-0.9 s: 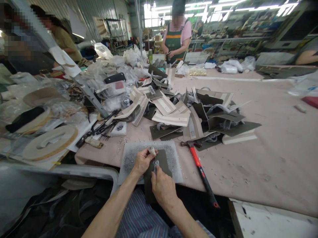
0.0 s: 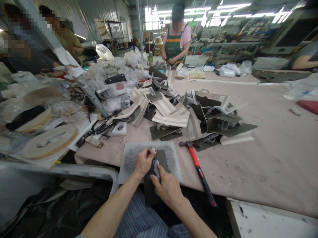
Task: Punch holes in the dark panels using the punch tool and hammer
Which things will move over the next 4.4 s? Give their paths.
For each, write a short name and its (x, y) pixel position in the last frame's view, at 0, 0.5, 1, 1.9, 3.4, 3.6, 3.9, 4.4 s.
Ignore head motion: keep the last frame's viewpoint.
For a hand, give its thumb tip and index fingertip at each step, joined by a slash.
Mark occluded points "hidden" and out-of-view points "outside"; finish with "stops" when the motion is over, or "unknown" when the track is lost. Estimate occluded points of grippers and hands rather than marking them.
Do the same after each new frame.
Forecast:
white-wrapped metal punch tool: (152, 151) (150, 150) (150, 151) (155, 153) (154, 155) (157, 156) (156, 156) (143, 147)
red and black claw hammer: (198, 166) (198, 166) (198, 166) (198, 169) (186, 158) (199, 167) stops
left hand: (156, 153)/(156, 151) (154, 152)/(151, 148) (153, 152)/(151, 149) (156, 158)/(157, 154) (155, 159)/(158, 155) (157, 161)/(159, 149) (156, 160)/(160, 157) (149, 148)/(145, 145)
right hand: (155, 175)/(158, 166) (155, 176)/(158, 167) (155, 176)/(158, 166) (195, 173)/(195, 172) (188, 171)/(190, 176) unknown

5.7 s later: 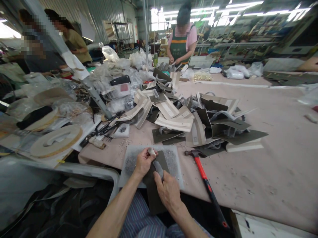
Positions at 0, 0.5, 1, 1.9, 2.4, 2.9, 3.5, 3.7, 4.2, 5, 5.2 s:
white-wrapped metal punch tool: (151, 152) (141, 153) (141, 153) (143, 152) (153, 146) (155, 146) (158, 147) (159, 148) (161, 149) (158, 147) (141, 137)
red and black claw hammer: (204, 177) (204, 177) (204, 177) (204, 177) (204, 177) (204, 177) (201, 175) (197, 158) (229, 124) (204, 173) (204, 173)
dark panel with wrapped handle: (158, 180) (162, 167) hidden hidden hidden hidden hidden hidden hidden hidden hidden
dark panel with wrapped handle: (174, 122) (174, 122) (174, 122) (169, 134) (163, 173) (162, 173) (162, 173) (162, 173) (162, 173) (162, 175) (162, 170)
left hand: (155, 154)/(152, 150) (147, 155)/(143, 151) (146, 154)/(146, 152) (147, 153)/(146, 151) (158, 148)/(155, 144) (159, 147)/(157, 145) (161, 150)/(160, 147) (161, 152)/(162, 150) (160, 153)/(163, 150) (162, 150)/(160, 146) (148, 139)/(144, 137)
right hand: (156, 172)/(158, 179) (173, 147)/(176, 149) (135, 150)/(135, 145) (176, 147)/(173, 137) (179, 192)/(166, 179) (190, 183)/(181, 170) (196, 179)/(199, 182) (193, 161)/(194, 168) (204, 143)/(202, 147) (168, 177)/(158, 173) (165, 165)/(162, 163)

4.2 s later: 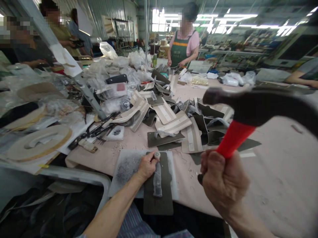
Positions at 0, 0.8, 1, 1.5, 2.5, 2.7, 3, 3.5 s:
white-wrapped metal punch tool: (157, 155) (154, 153) (137, 143) (152, 154) (155, 160) (157, 163) (156, 162) hidden
red and black claw hammer: (233, 140) (201, 186) (201, 186) (201, 186) (201, 186) (200, 182) (197, 183) (258, 155)
dark panel with wrapped handle: (158, 182) (157, 184) (157, 179) (156, 189) stops
left hand: (156, 160)/(159, 157) (158, 157)/(156, 152) (144, 145)/(140, 143) (156, 158)/(154, 154) (157, 165)/(159, 162) (157, 166)/(160, 164) (157, 167)/(160, 165) unknown
right hand: (204, 157)/(202, 161) (163, 188)/(152, 182) (161, 174)/(158, 172) (156, 177)/(156, 166) (177, 180)/(178, 172) (194, 185)/(195, 182) (192, 183)/(194, 190) (208, 172)/(206, 176)

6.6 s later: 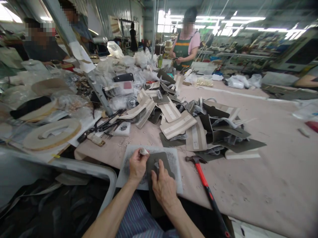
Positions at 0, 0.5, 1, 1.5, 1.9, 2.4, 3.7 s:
white-wrapped metal punch tool: (143, 152) (152, 155) (152, 155) (156, 157) (155, 159) stops
red and black claw hammer: (205, 184) (205, 184) (205, 184) (205, 184) (205, 184) (196, 171) (208, 185)
left hand: (148, 154)/(146, 151) (157, 158)/(154, 155) (157, 158)/(155, 155) (156, 162)/(158, 161) (156, 163)/(158, 162) (155, 163)/(158, 163) (157, 163)/(157, 160)
right hand: (156, 171)/(159, 162) (160, 170)/(158, 172) (158, 173)/(158, 171) (182, 173)/(184, 170) (209, 186)/(209, 188) (195, 172)/(194, 178) (166, 182)/(158, 176)

